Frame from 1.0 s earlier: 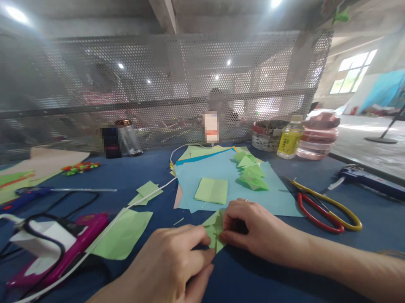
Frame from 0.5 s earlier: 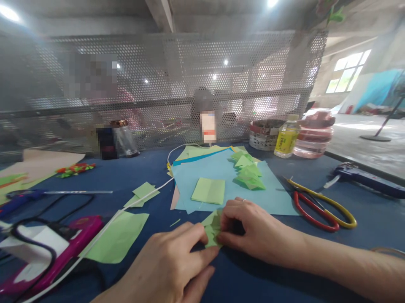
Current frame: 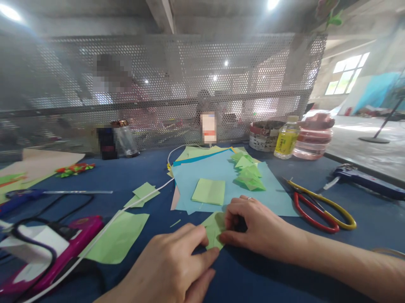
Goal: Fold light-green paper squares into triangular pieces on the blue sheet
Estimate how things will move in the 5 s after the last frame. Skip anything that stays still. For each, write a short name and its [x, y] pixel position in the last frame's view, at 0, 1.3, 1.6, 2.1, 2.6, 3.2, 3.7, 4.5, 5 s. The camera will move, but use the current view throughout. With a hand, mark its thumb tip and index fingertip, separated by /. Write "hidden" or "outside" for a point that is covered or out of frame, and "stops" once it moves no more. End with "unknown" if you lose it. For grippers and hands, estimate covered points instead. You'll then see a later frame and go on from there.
light-green folded paper piece: [214, 230] [217, 229] [218, 230] [222, 244] [220, 244] [213, 240] stops
left hand: [207, 260]/[218, 261] [209, 259]/[220, 266] [208, 254]/[218, 262] [210, 253]/[219, 245] [196, 256]/[219, 264] [206, 265]/[217, 279] [201, 266]/[216, 280] [201, 262]/[219, 268] [214, 262]/[222, 271]
right hand: [223, 237]/[232, 231] [233, 205]/[222, 204] [240, 217]/[221, 218] [236, 230]/[236, 246] [232, 259]/[227, 261] [220, 251]/[224, 252] [220, 254]/[232, 254] [222, 247]/[232, 244] [223, 251]/[223, 234]

